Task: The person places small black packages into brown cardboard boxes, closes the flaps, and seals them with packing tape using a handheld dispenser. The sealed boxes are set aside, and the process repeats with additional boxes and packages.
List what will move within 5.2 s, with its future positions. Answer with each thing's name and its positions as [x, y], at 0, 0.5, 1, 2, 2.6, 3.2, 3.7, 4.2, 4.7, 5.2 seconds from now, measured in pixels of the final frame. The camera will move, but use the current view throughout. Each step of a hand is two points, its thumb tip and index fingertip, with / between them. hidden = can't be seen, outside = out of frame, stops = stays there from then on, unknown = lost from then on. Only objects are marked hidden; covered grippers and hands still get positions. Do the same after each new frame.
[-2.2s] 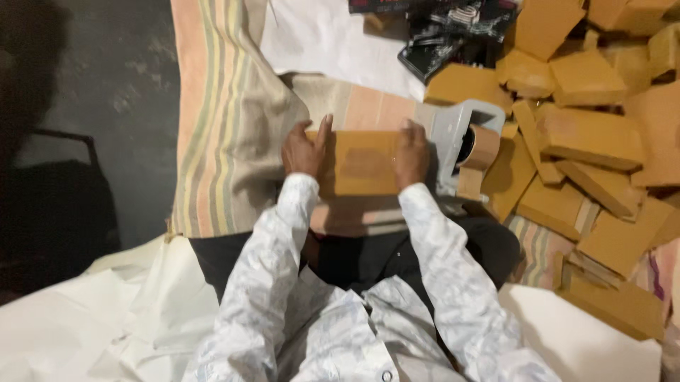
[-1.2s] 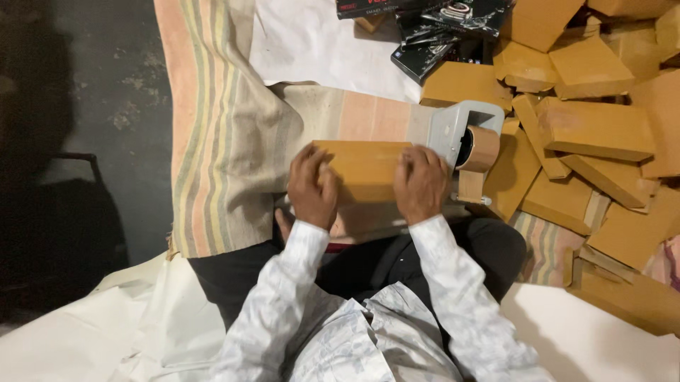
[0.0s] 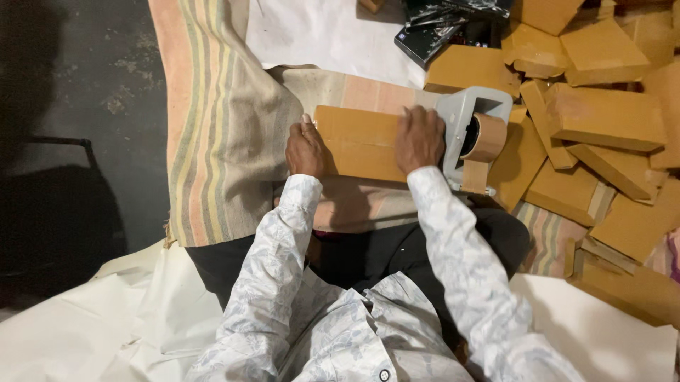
sealed brown cardboard box: [367, 143] [375, 141] [361, 121] [365, 129] [371, 128] [368, 129] [367, 169] outside outside outside
left hand: [307, 117]/[307, 125] [355, 115]/[330, 110] [328, 131]/[314, 120] [369, 158]/[351, 137] [321, 92]/[313, 104] [325, 91]/[318, 91] [313, 109]/[319, 101] [355, 156]/[350, 143] [354, 159]/[347, 142] [348, 133]/[346, 128]
right hand: [400, 114]/[406, 116] [408, 108]/[415, 104] [358, 152]/[393, 129] [399, 111]/[410, 86] [344, 110]/[356, 75] [357, 119]/[371, 85] [401, 187]/[408, 176] outside [565, 2]/[569, 1] [551, 76]/[546, 79]

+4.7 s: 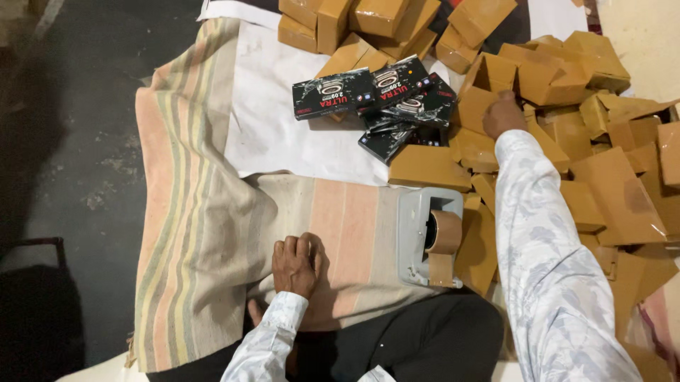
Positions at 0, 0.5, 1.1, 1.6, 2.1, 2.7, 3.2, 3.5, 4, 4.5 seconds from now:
brown cardboard box with flaps: [487, 93] [434, 115] [350, 232] [347, 240] [347, 240] [347, 240] [347, 240] [347, 235] [345, 225] [352, 233]
black smartwatch package: [333, 93] [333, 93] [333, 93] [333, 93] [304, 106] [312, 138] [412, 296] [447, 268] [393, 306] [360, 253]
left hand: [317, 252]/[308, 236] [308, 229]/[306, 223] [295, 225]/[287, 216] [255, 212]/[255, 212] [302, 156]/[298, 148] [277, 148]/[288, 144] [357, 289]/[360, 282] [323, 234]/[316, 210] [334, 250]/[308, 203] [330, 264]/[319, 199]
right hand: [491, 102]/[495, 100] [477, 194]/[475, 195] [404, 247]/[418, 247] [379, 294]/[390, 304] [348, 284]/[361, 298] [369, 289]/[376, 299] [467, 232]/[442, 219] [465, 242]/[481, 210] [398, 257]/[410, 219] [373, 225]/[391, 197]

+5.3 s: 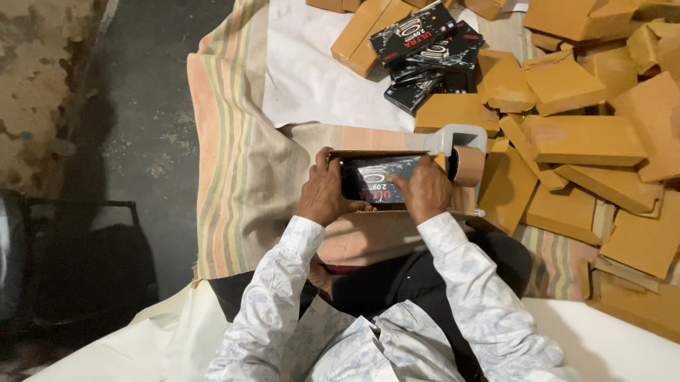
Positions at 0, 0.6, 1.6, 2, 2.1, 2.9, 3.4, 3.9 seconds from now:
brown cardboard box with flaps: [382, 183] [383, 183] [381, 182] [380, 188] [379, 191] [376, 187] [362, 191] [362, 191]
strip of brown packing tape: hidden hidden hidden hidden hidden [463, 205] [447, 212] [454, 228]
left hand: [364, 210]/[337, 159] [367, 205]/[341, 162] [368, 194]/[359, 151] [364, 177]/[355, 155] [368, 179]/[359, 151] [406, 236]/[418, 178] [413, 235]/[453, 181] [415, 235]/[441, 168]
right hand: [389, 180]/[420, 172] [379, 190]/[399, 188] [384, 200]/[403, 161] [403, 175]/[411, 166] [408, 175]/[412, 168] [435, 224]/[438, 218] [447, 209]/[444, 218] [455, 241]/[450, 243]

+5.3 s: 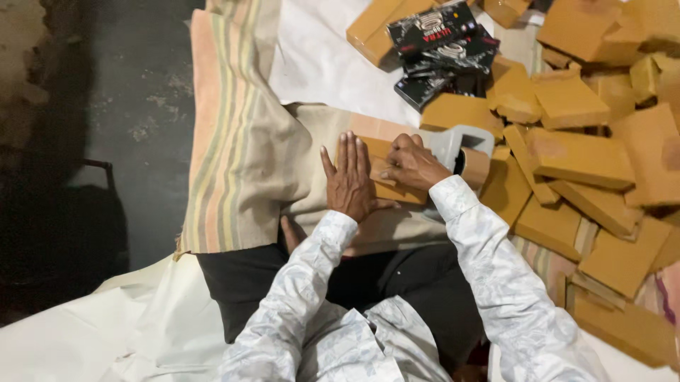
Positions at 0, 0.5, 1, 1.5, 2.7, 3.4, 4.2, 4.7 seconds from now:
brown cardboard box with flaps: [382, 170] [377, 168] [375, 169] [372, 160] [374, 187] [384, 180] [385, 183] [381, 206]
left hand: [398, 207]/[357, 140] [381, 208]/[372, 148] [375, 202]/[374, 149] [365, 190]/[350, 147] [374, 164]/[354, 162] [365, 158]/[334, 165] [368, 169]/[351, 167] [411, 167]/[387, 148]
right hand: [384, 178]/[394, 167] [379, 168]/[392, 153] [400, 170]/[427, 154] [359, 134]/[375, 122] [387, 138]/[394, 141] [357, 217]/[373, 169] [363, 155]/[388, 124] [362, 227]/[392, 190]

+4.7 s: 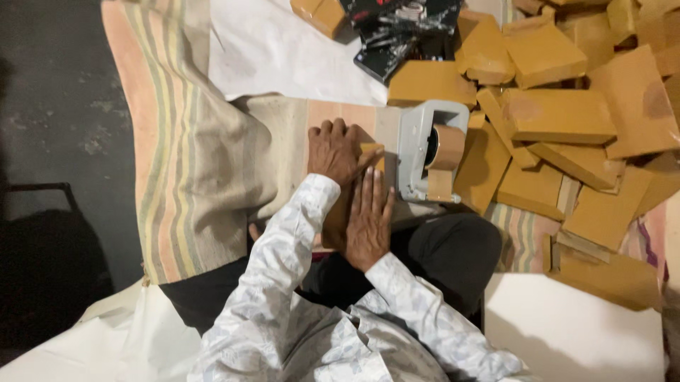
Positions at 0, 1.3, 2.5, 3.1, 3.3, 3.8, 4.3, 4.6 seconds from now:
brown cardboard box with flaps: [353, 196] [337, 154] [326, 136] [324, 151] [330, 149] [327, 158] stops
left hand: [379, 151]/[352, 133] [340, 130]/[334, 128] [340, 120]/[308, 108] [303, 150]/[268, 134] [278, 146]/[271, 139] [306, 164]/[269, 154] [316, 121]/[308, 110] [339, 130]/[306, 122]
right hand: [336, 220]/[361, 178] [353, 123]/[359, 125] [341, 142]/[352, 116] [297, 132]/[325, 120] [312, 125]/[334, 129] [319, 128]/[334, 132] [324, 119]/[334, 124] [337, 150]/[355, 125]

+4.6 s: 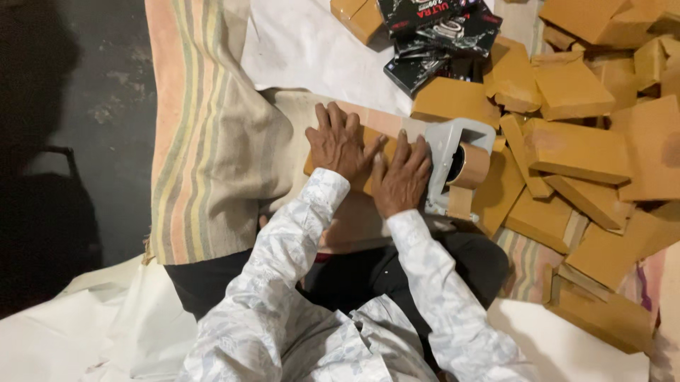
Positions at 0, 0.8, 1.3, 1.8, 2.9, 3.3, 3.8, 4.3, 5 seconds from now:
brown cardboard box with flaps: [363, 161] [377, 164] [374, 163] [377, 163] [377, 169] [358, 161] [372, 152] [380, 143] [379, 152]
left hand: [382, 137]/[349, 125] [358, 207]/[398, 143] [376, 201]/[388, 134] [376, 166]/[370, 121] [343, 145]/[341, 125] [315, 139]/[307, 130] [334, 145]/[323, 138] [351, 126]/[347, 126] [359, 128]/[357, 125]
right hand: [376, 156]/[398, 134] [384, 206]/[400, 140] [362, 206]/[397, 146] [372, 180]/[399, 132] [352, 162]/[363, 130] [358, 130]/[371, 131] [405, 141]/[420, 125] [403, 135]/[432, 120] [385, 145]/[412, 122]

